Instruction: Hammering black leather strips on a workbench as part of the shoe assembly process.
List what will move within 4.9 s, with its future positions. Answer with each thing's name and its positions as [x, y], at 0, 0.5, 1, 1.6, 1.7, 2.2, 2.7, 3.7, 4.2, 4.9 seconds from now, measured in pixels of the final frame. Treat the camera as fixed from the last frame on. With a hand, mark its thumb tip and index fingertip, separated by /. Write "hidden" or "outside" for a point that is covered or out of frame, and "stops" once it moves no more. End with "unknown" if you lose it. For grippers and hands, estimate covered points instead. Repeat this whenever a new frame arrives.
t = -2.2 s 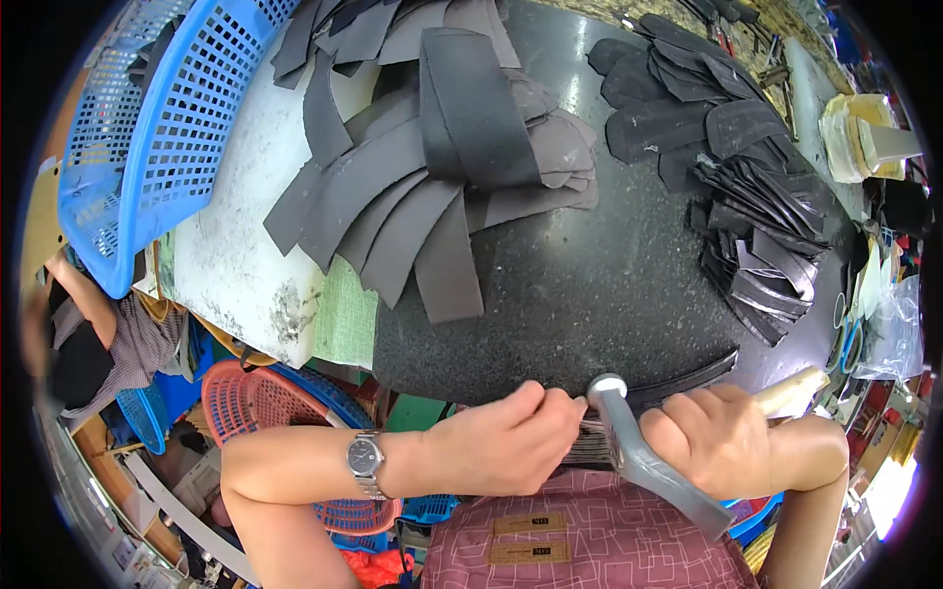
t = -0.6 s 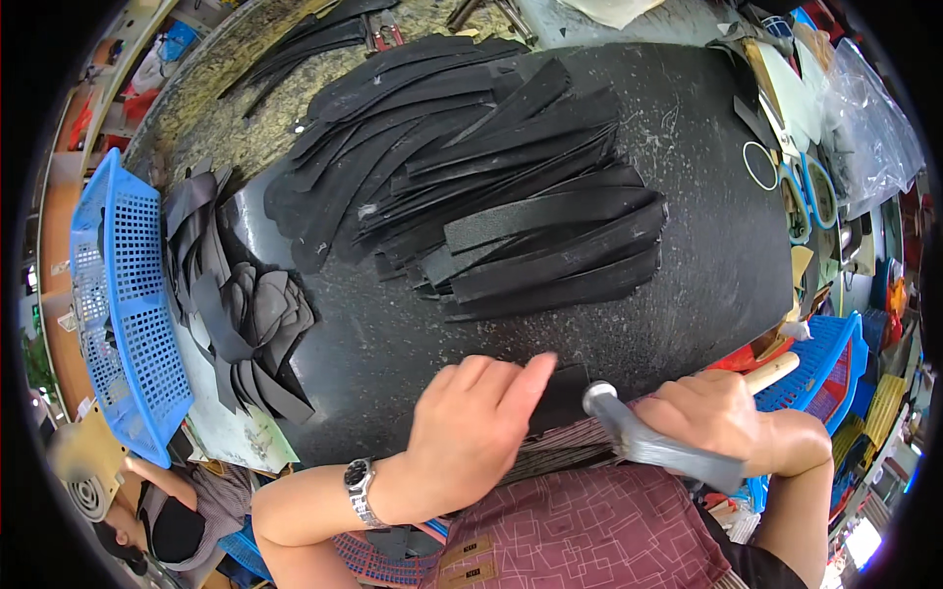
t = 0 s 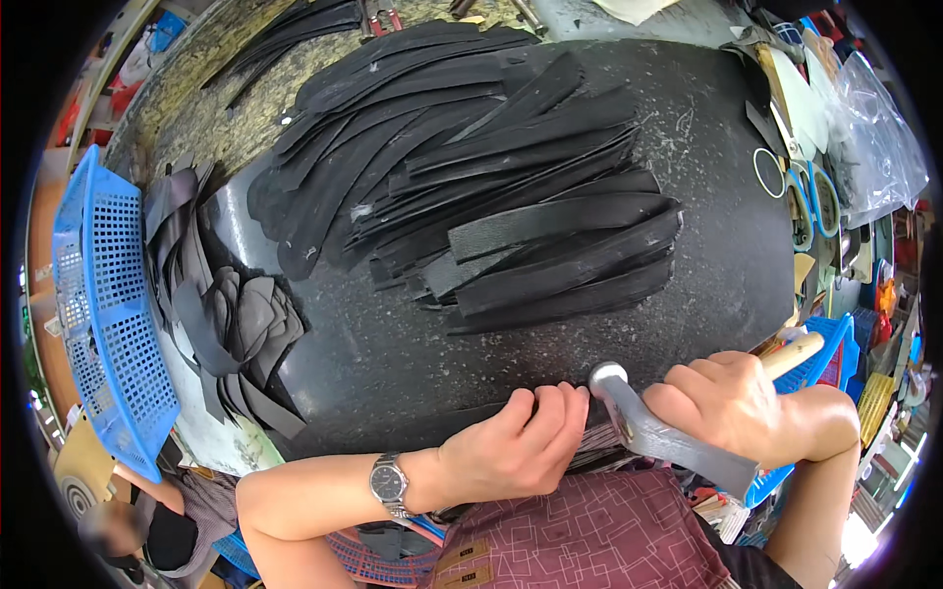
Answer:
metal hammer with wooden handle: [678, 434] [653, 434] [594, 459] [519, 474] [512, 483] [486, 485] [481, 492] [491, 487] [471, 496] [544, 422]
black leather strip with folded edges: [508, 412] [510, 418] [497, 434] [445, 449] [444, 454] [451, 442] [452, 443] [461, 458] stops
left hand: [553, 429]/[570, 393] [511, 445]/[523, 408] [470, 460]/[475, 423] [427, 478]/[419, 447] [428, 479]/[418, 452] [429, 468]/[414, 457] [427, 474]/[421, 459] [425, 471]/[414, 450] [427, 478]/[419, 459] [449, 456]/[424, 440]
right hand: [670, 427]/[667, 406] [644, 428]/[641, 413] [601, 448]/[583, 429] [532, 462]/[502, 446] [521, 467]/[491, 451] [493, 472]/[462, 454] [494, 472]/[457, 460] [493, 472]/[454, 456] [482, 475]/[447, 465] [548, 440]/[509, 416]

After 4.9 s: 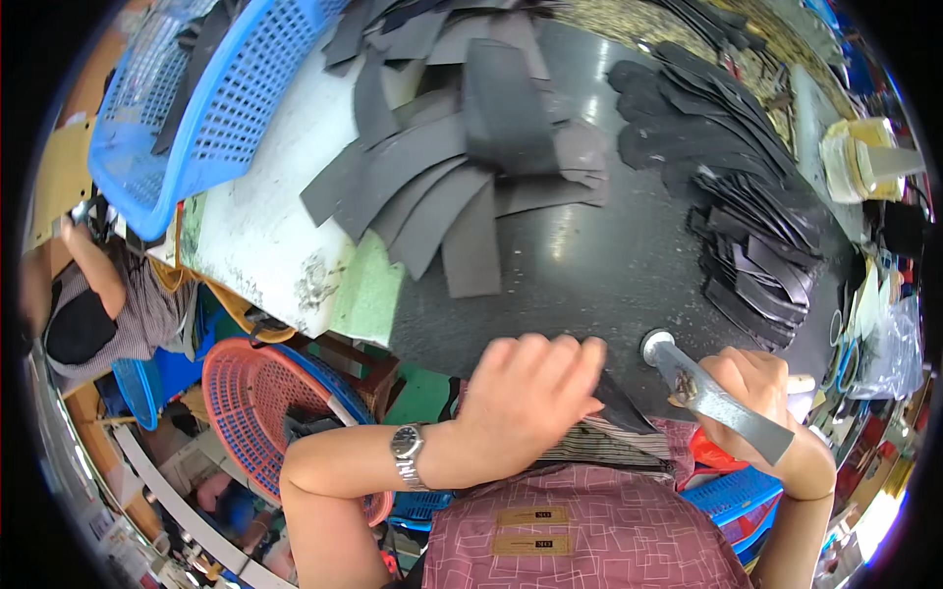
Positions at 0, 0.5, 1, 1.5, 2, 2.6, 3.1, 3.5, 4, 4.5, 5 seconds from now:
metal hammer with wooden handle: [710, 398] [711, 495] [692, 462] [697, 442] [698, 447] [687, 469] [671, 475] [696, 464] [690, 462] [688, 468] [721, 466]
black leather strip with folded edges: [611, 401] [686, 396] [645, 372] [629, 413] [640, 399] [624, 421] [629, 417] stops
left hand: [588, 401]/[589, 374] [703, 396]/[732, 365] [641, 377]/[655, 360] [599, 395]/[632, 375] [625, 413]/[632, 393] [602, 438]/[612, 415] [608, 444]/[616, 414] [610, 437]/[620, 412] [609, 442]/[621, 410] [606, 437]/[615, 416] [604, 421]/[613, 416]
right hand: [690, 417]/[695, 381] [699, 491]/[704, 475] [684, 459]/[694, 436] [681, 451]/[695, 419] [692, 448]/[705, 420] [677, 472]/[688, 441] [673, 469]/[686, 443] [676, 468]/[693, 443] [676, 467]/[693, 443] [670, 469]/[687, 442] [706, 455]/[722, 433]

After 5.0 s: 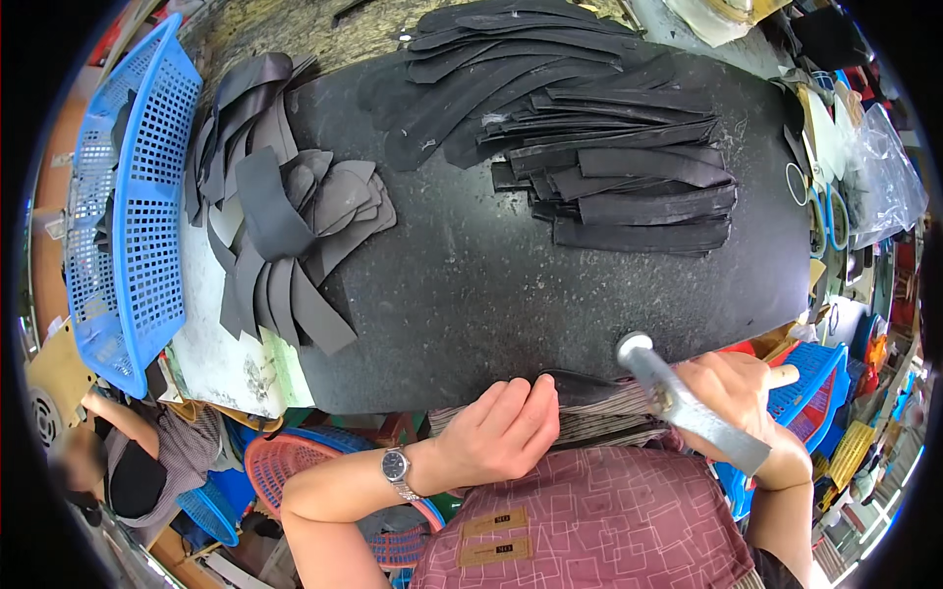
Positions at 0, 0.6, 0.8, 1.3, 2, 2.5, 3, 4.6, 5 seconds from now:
metal hammer with wooden handle: [693, 409] [621, 427] [628, 416] [611, 429] [764, 469] [773, 461] [762, 395] [740, 388] [716, 395]
black leather strip with folded edges: [575, 389] [574, 382] [574, 378] [589, 381] [654, 350] [678, 348] [698, 346] [649, 363] [632, 362]
left hand: [542, 403]/[547, 395] [557, 426]/[555, 394] [556, 426]/[554, 393] [552, 418]/[555, 393] [645, 361]/[690, 310] [706, 331]/[751, 300] [703, 341]/[728, 316] [630, 383]/[655, 354] [593, 387]/[617, 358]
right hand: [672, 402]/[676, 374] [617, 424]/[619, 401] [630, 424]/[625, 395] [619, 418]/[614, 392] outside/[758, 426] [771, 453]/[793, 403] [748, 395]/[758, 362] [734, 385]/[737, 361] [705, 386]/[712, 366]

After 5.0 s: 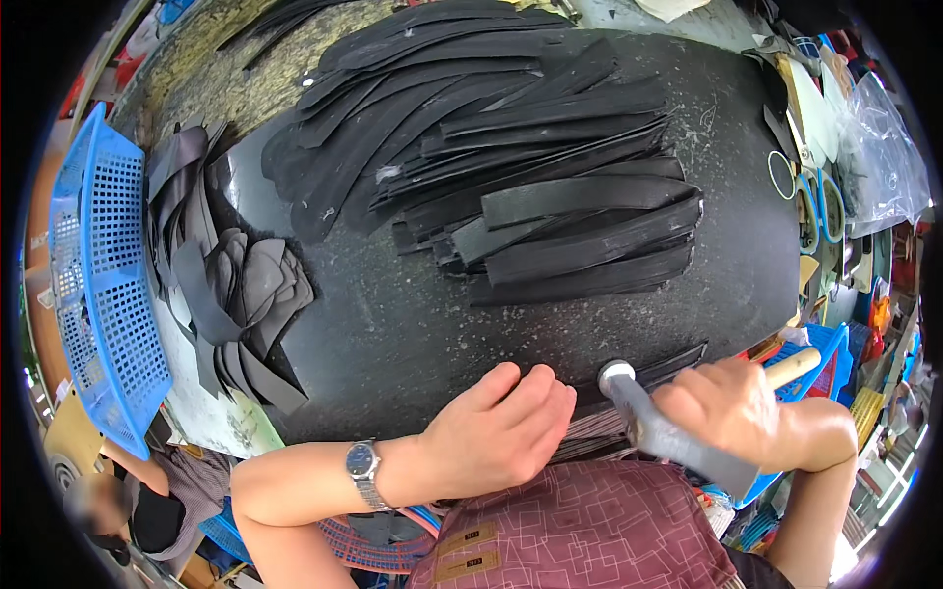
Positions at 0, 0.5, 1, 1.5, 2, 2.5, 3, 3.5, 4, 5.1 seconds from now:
metal hammer with wooden handle: [678, 433] [657, 433] [626, 448] [638, 386] [714, 368] [708, 365] [693, 268] [703, 272] [711, 431] [702, 433]
black leather strip with folded edges: [592, 392] [594, 391] [596, 386] [616, 364] [610, 265] [610, 265] [591, 200] [589, 236] [584, 283] [584, 283]
black leather strip with rounded end: hidden hidden hidden hidden [434, 26] [421, 191] [409, 194] [599, 468] [625, 388] [600, 397]
left hand: [542, 428]/[565, 399] [511, 433]/[530, 406] [505, 442]/[522, 408] [555, 391]/[542, 402] [417, 39]/[404, 37] [426, 193]/[390, 151] [398, 207]/[368, 137] [560, 453]/[561, 433] [616, 388]/[645, 349] [582, 421]/[601, 379]
right hand: [667, 421]/[673, 404] [633, 432]/[635, 414] [621, 448]/[612, 423] [609, 394]/[611, 377] [668, 374]/[693, 358] [667, 370]/[692, 357] [628, 290]/[647, 270] [640, 299]/[645, 276] [703, 430]/[704, 402] [703, 418]/[707, 400]

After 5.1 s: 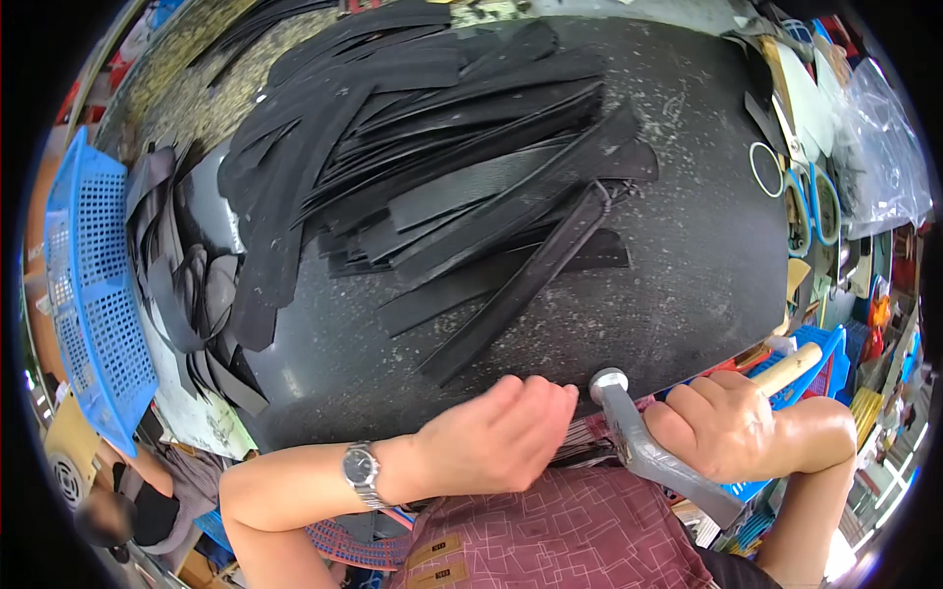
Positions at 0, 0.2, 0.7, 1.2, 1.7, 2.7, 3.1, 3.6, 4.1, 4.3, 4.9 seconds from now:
metal hammer with wooden handle: [663, 454] [643, 459] [610, 456] [551, 465] [513, 472] [530, 458] [510, 476] [508, 465] [505, 473] [514, 467] [509, 487]
black leather strip with rounded end: [553, 409] [553, 409] [506, 415] [462, 427] [445, 429] [453, 429] [476, 420] [474, 425] [474, 419] [474, 421] [487, 414]
left hand: [534, 433]/[553, 391] [509, 435]/[530, 394] [463, 443]/[480, 407] [427, 451]/[431, 418] [417, 449]/[410, 422] [428, 452]/[428, 433] [440, 451]/[430, 427] [437, 451]/[431, 433] [443, 450]/[430, 428] [436, 447]/[430, 437] [445, 464]/[441, 433]
right hand: [666, 437]/[669, 419] [653, 438]/[651, 419] [614, 445]/[596, 421] [558, 454]/[539, 440] [526, 465]/[497, 438] [529, 452]/[493, 429] [529, 461]/[494, 439] [516, 455]/[481, 428] [517, 460]/[474, 434] [524, 454]/[490, 434] [522, 466]/[484, 446]

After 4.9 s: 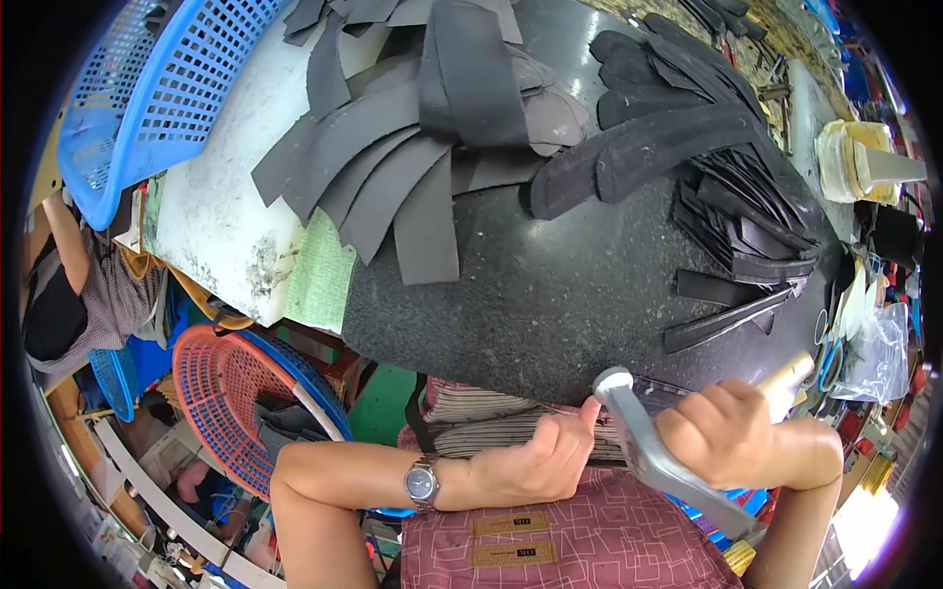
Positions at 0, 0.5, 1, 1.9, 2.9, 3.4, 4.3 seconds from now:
metal hammer with wooden handle: [666, 459] [720, 419] [719, 387] [749, 449] [718, 461] [696, 461] [657, 463]
black leather strip with rounded end: [656, 395] [637, 392] [680, 361] [701, 404] [681, 402] [658, 399] [652, 392]
left hand: [568, 431]/[589, 399] [604, 422]/[616, 395] [671, 371]/[672, 288] [685, 407]/[709, 392] [648, 411]/[676, 395] [609, 426]/[637, 400] [556, 430]/[583, 401]
right hand: [673, 444]/[672, 418] [700, 421]/[706, 401] [696, 390]/[715, 373] [734, 454]/[749, 437] [716, 447]/[729, 434] [704, 450]/[715, 429] [660, 453]/[671, 432]

